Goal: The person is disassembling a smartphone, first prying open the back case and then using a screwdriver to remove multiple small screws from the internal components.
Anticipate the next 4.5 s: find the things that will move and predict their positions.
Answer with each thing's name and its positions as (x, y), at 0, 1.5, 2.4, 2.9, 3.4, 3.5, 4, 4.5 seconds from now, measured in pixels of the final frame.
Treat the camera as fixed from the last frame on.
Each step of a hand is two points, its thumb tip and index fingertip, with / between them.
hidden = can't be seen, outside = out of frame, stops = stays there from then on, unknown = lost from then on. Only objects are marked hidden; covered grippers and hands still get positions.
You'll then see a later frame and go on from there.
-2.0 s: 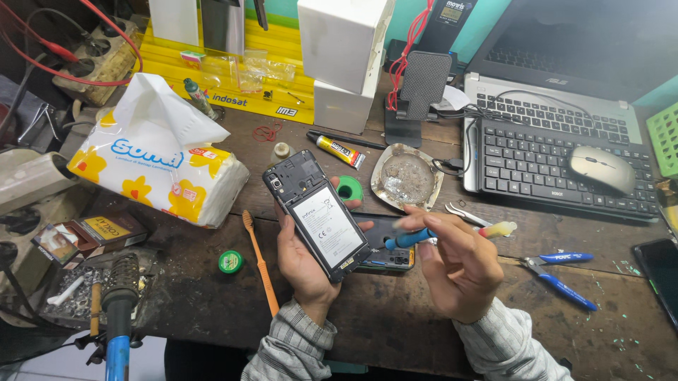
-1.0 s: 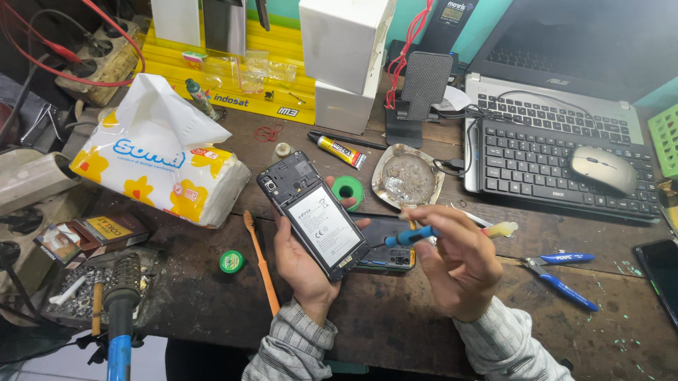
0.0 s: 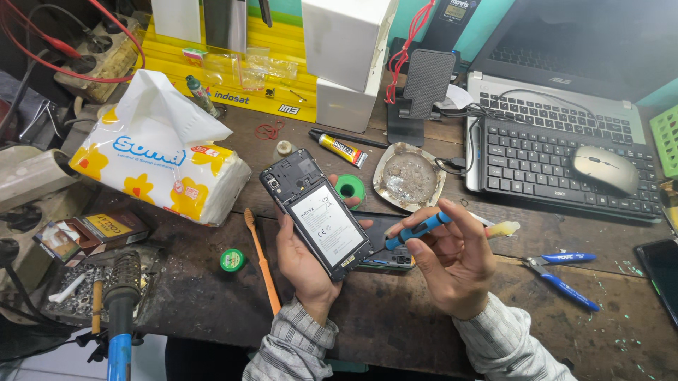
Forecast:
blue precision screwdriver: (411, 232) (402, 249) (408, 244) stops
left hand: (289, 216)/(301, 178) (284, 221)/(285, 179) (286, 222)/(275, 182) stops
right hand: (413, 244)/(441, 206) (411, 256)/(421, 234) (422, 244)/(430, 236) (422, 242)/(416, 231) (418, 253)/(410, 234) (414, 256)/(407, 228) (419, 250)/(408, 235) (419, 251)/(411, 234)

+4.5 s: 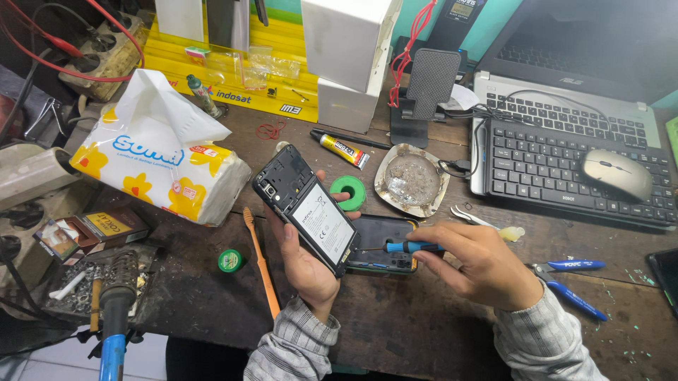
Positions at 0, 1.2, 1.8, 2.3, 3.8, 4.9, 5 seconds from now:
black smartphone with exposed battery: (305, 211) (314, 213) (313, 213) (315, 214) (316, 218) (362, 276) (360, 276)
blue precision screwdriver: (410, 247) (413, 248) (414, 247) (415, 246) (434, 228) (421, 238) (421, 237)
left hand: (291, 226)/(276, 183) (295, 229)/(279, 185) (295, 228)/(281, 184) (296, 228)/(283, 183) (286, 223)/(320, 177) (333, 258)/(383, 246) (329, 258)/(377, 245)
right hand: (420, 256)/(412, 239) (422, 254)/(412, 244) (421, 253)/(412, 243) (421, 254)/(414, 242) (435, 236)/(433, 225) (423, 247)/(421, 234) (424, 245)/(422, 234)

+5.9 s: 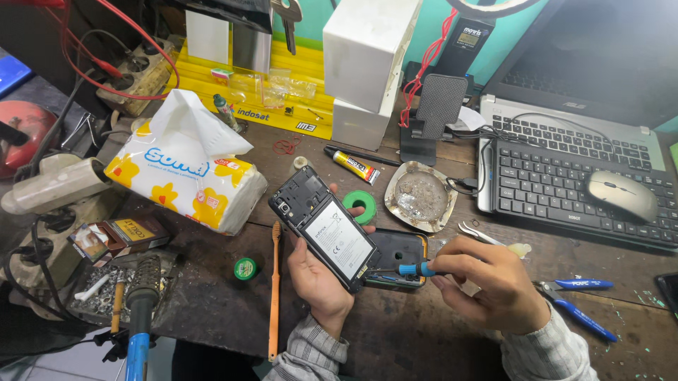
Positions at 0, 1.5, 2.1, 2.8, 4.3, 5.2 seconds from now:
left hand: (303, 240)/(308, 196) (306, 244)/(302, 198) stops
right hand: (435, 276)/(430, 269) (428, 282)/(424, 267) (427, 279)/(414, 263) (425, 280)/(415, 264) (425, 282)/(415, 270) (419, 298)/(419, 266)

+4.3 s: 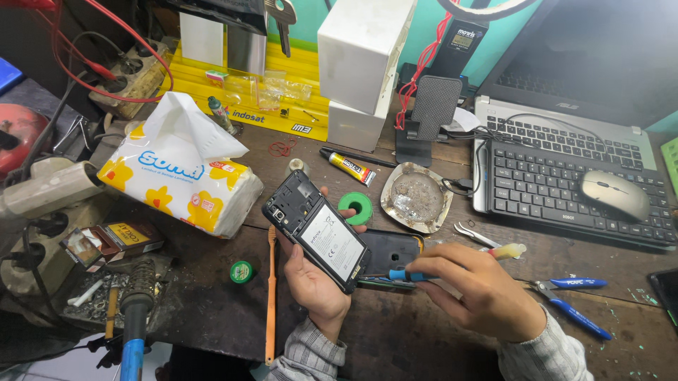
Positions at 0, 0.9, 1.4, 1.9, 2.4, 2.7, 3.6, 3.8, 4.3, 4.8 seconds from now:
right hand: (422, 282)/(411, 271) (415, 299)/(416, 267) (423, 286)/(409, 276) (426, 281)/(423, 266) (410, 288)/(410, 272) (411, 289)/(409, 275) (420, 288)/(405, 285) (423, 288)/(409, 284) (414, 289)/(408, 274) (418, 293)/(402, 276)

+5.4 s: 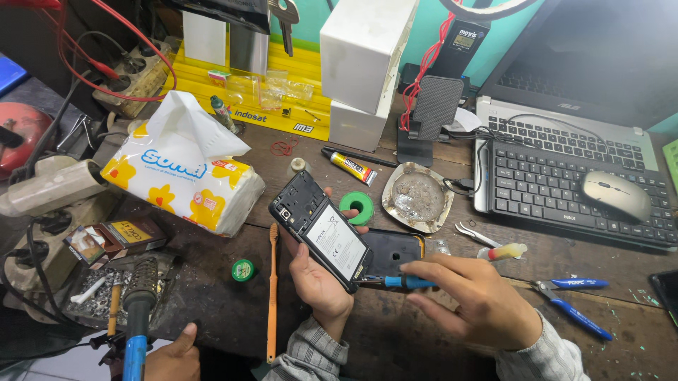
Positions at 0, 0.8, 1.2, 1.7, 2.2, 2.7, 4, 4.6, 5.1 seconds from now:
right hand: (411, 298)/(406, 270) (412, 289)/(407, 273) (419, 285)/(403, 280) (416, 293)/(414, 276) (408, 290)/(406, 277) (410, 301)/(400, 279) (414, 294)/(406, 277) (417, 291)/(405, 278) (413, 294)/(404, 273)

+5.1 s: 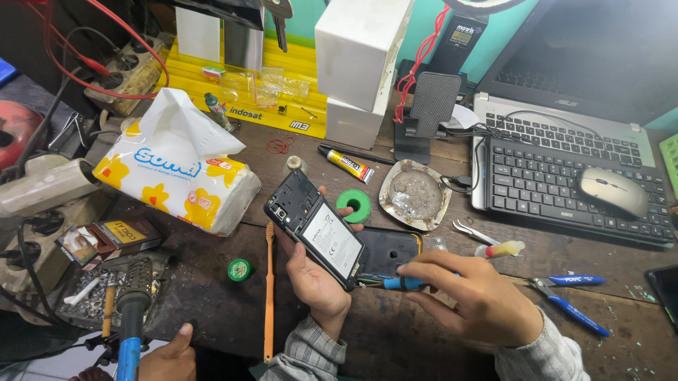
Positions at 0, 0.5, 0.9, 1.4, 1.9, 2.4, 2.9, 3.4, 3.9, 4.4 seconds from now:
blue precision screwdriver: (406, 283) (406, 282) (407, 283) (407, 283) (407, 282) (422, 267) (412, 272) (412, 272) (432, 252) (442, 266)
left hand: (303, 246)/(289, 200) (301, 246)/(288, 203) (299, 247)/(285, 203) (299, 246)/(287, 203) (299, 246)/(286, 203) (297, 246)/(284, 204) (295, 245)/(284, 203) (296, 245)/(284, 203) (293, 245)/(284, 203) (288, 246)/(281, 203)
right hand: (410, 293)/(402, 272) (418, 290)/(403, 278) (416, 289)/(401, 278) (410, 293)/(402, 272) (419, 286)/(400, 276) (426, 278)/(419, 260) (417, 280)/(409, 263) (417, 279)/(408, 263) (439, 261)/(427, 243) (446, 277)/(452, 270)

